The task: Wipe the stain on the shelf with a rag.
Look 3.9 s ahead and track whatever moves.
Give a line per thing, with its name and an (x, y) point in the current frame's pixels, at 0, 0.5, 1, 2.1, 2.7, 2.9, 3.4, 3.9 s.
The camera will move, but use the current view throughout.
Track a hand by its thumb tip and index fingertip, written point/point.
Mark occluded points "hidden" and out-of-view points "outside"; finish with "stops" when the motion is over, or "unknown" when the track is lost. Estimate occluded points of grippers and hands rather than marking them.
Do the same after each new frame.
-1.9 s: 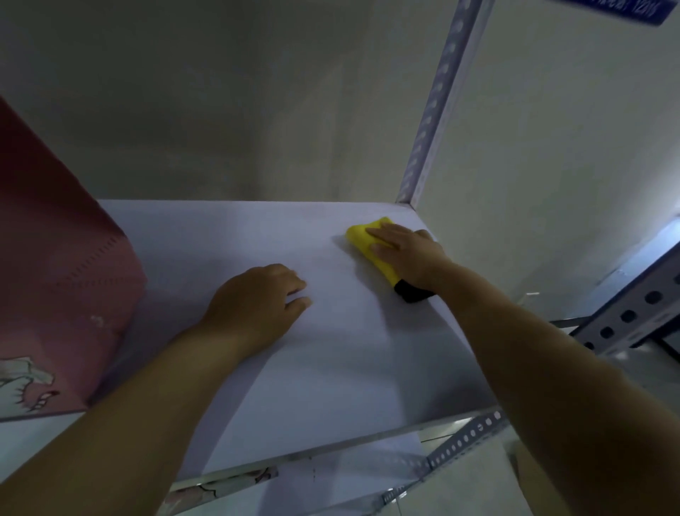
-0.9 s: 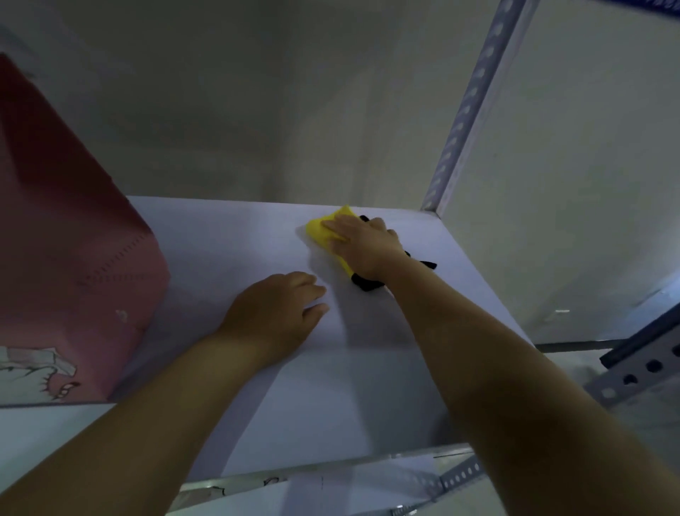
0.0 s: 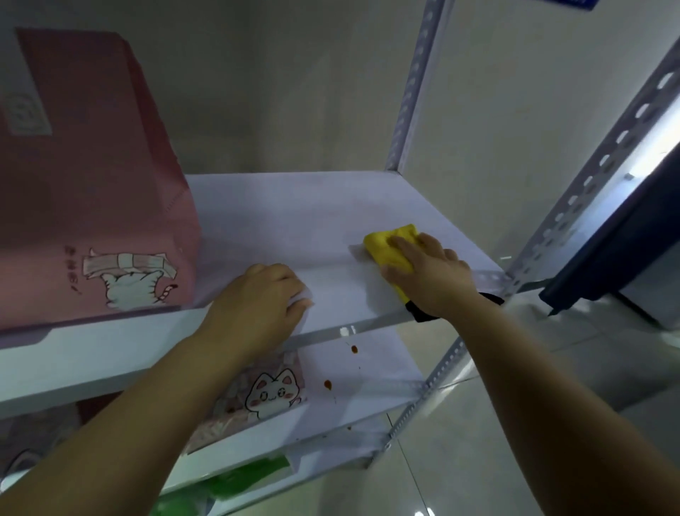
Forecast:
yellow rag with black trim: (402, 260) (397, 308) (432, 423) (333, 405) (340, 404) (372, 373) (368, 348) (365, 346)
left hand: (307, 295)/(306, 287) (298, 339)/(296, 317) (329, 462)/(321, 447) (288, 467)/(292, 453) (299, 436)/(295, 437) (306, 433)/(305, 428) (325, 417)/(325, 396) (329, 420)/(328, 418)
right hand: (386, 265)/(393, 236) (392, 309)/(398, 279) (422, 422)/(418, 388) (328, 414)/(322, 394) (337, 408)/(331, 387) (371, 376)/(371, 356) (373, 359)/(362, 334) (367, 350)/(359, 333)

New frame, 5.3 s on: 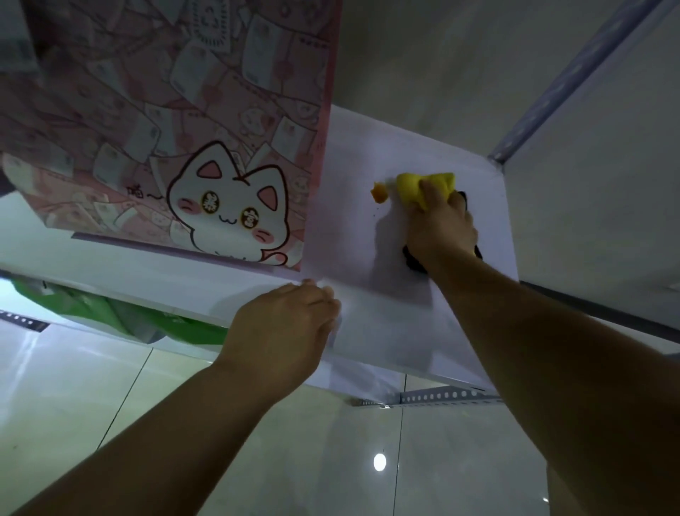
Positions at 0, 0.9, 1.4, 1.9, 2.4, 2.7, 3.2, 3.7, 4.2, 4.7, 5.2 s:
yellow rag with black trim: (425, 200) (373, 216) (424, 274) (454, 337) (482, 309) (482, 309) (482, 309) (482, 309) (443, 286) (440, 302) (280, 375)
pink cat bag with J8022 label: (181, 117) (181, 117) (181, 117) (181, 117) (181, 117) (183, 120) (240, 129) (314, 157) (313, 120) stops
left hand: (324, 328)/(331, 321) (324, 329)/(330, 321) (320, 320)/(338, 296) (281, 350)/(287, 331) (18, 243)/outside (26, 198)/outside (98, 201)/(85, 136) (195, 199)/(180, 116) (220, 302)/(217, 255) (261, 366)/(257, 320) (123, 432)/(123, 379)
right hand: (417, 214)/(423, 181) (365, 225)/(364, 191) (412, 294)/(416, 254) (417, 273)/(400, 269) (282, 238)/(332, 173) (253, 245)/(329, 156) (310, 230)/(356, 140) (371, 239)/(424, 164) (401, 313)/(454, 257) (430, 333)/(427, 274) (299, 372)/(296, 302)

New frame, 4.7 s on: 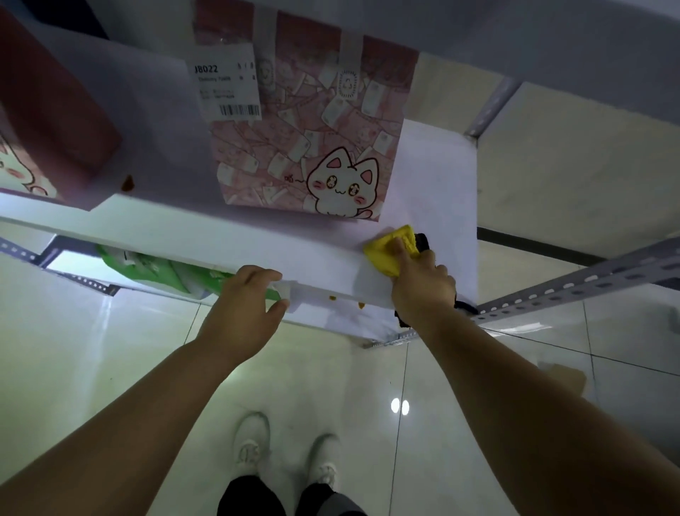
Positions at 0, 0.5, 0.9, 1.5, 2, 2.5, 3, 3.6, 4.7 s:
yellow rag with black trim: (395, 255) (293, 295) (153, 241) (90, 199) (78, 195) (114, 200) (81, 200) (107, 200) (107, 200)
left hand: (284, 298)/(280, 272) (213, 330)/(207, 305) (96, 295)/(95, 264) (83, 254)/(88, 209) (76, 258)/(85, 209) (84, 259)/(91, 215) (67, 252)/(78, 224) outside (5, 152)/outside
right hand: (399, 278)/(398, 237) (307, 301)/(303, 259) (186, 254)/(189, 210) (119, 222)/(112, 190) (106, 206)/(108, 184) (139, 216)/(128, 186) (90, 202)/(96, 183) (30, 175)/(17, 118) (120, 165)/(136, 108)

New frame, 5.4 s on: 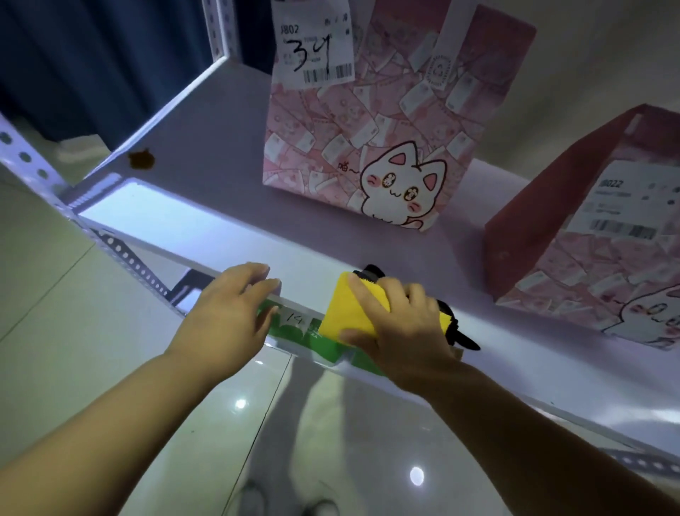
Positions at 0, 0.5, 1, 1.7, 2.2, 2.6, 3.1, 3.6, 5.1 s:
yellow rag with black trim: (361, 313) (289, 259) (174, 205) (126, 124) (129, 120) (123, 136) (114, 205) (298, 391) (526, 430)
left hand: (263, 316)/(269, 292) (191, 286)/(191, 256) (115, 244)/(117, 228) (101, 265)/(113, 239) (103, 276)/(115, 242) (101, 275)/(117, 241) (110, 276)/(124, 256) (243, 394)/(250, 365) (469, 424)/(465, 407)
right hand: (342, 324)/(359, 286) (281, 261)/(308, 227) (203, 218)/(215, 180) (163, 137)/(166, 115) (164, 136)/(169, 118) (158, 152)/(166, 125) (162, 223)/(160, 190) (307, 382)/(306, 339) (521, 425)/(526, 404)

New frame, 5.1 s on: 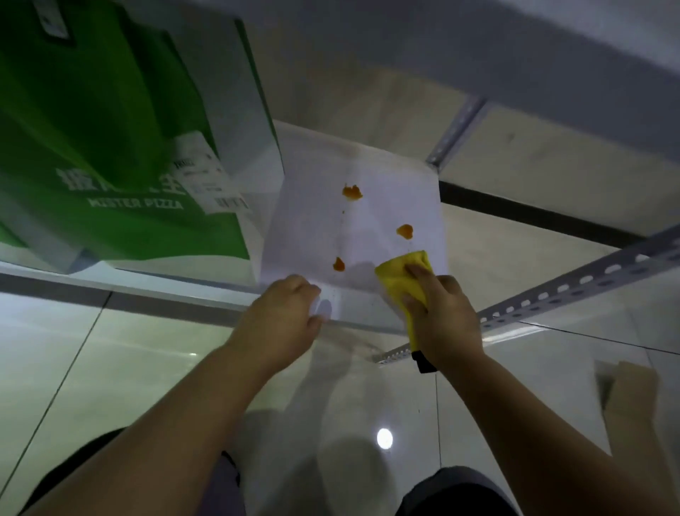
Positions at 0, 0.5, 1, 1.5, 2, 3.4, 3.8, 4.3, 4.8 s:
yellow rag with black trim: (406, 287) (392, 277) (390, 302) (372, 275) (340, 301) (418, 228) (381, 229) (351, 241) (352, 186)
left hand: (322, 309)/(318, 287) (308, 314)/(302, 279) (302, 309)/(300, 281) (274, 328)/(295, 303) (276, 328)/(295, 292) (336, 287)/(331, 265) (335, 290)/(336, 265) (329, 288)/(318, 264) (333, 284)/(321, 267)
right hand: (407, 292)/(412, 261) (385, 271)/(392, 253) (389, 295)/(393, 272) (367, 262)/(371, 245) (336, 300)/(333, 275) (417, 226)/(429, 223) (379, 232)/(381, 209) (349, 254)/(344, 225) (349, 188)/(349, 167)

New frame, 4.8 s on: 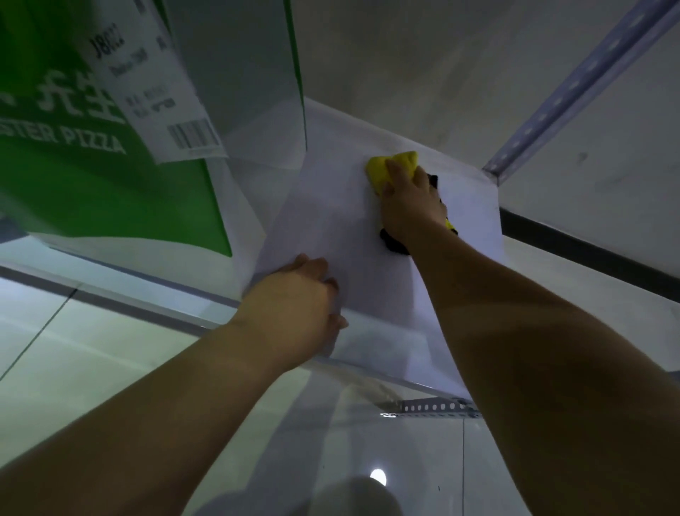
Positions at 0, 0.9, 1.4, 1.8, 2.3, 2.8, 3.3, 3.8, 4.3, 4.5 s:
yellow rag with black trim: (395, 181) (405, 196) (383, 220) (363, 251) (388, 280) (424, 312) stops
green Mister Pizza bag with J8022 label: (122, 138) (122, 138) (122, 138) (122, 138) (122, 138) (122, 138) (218, 43) (269, 33) stops
left hand: (354, 311)/(339, 284) (345, 309)/(337, 270) (338, 308)/(333, 275) (339, 314)/(339, 291) (291, 365)/(291, 333) (14, 231)/outside (162, 206)/(126, 132) (160, 213)/(147, 157) outside outside
right hand: (388, 186)/(391, 160) (393, 192)/(403, 173) (382, 227)/(381, 197) (358, 268)/(357, 232) (391, 299)/(394, 291) (211, 279)/(254, 218) (331, 217)/(336, 198) (333, 216)/(366, 182) outside/(7, 175) outside

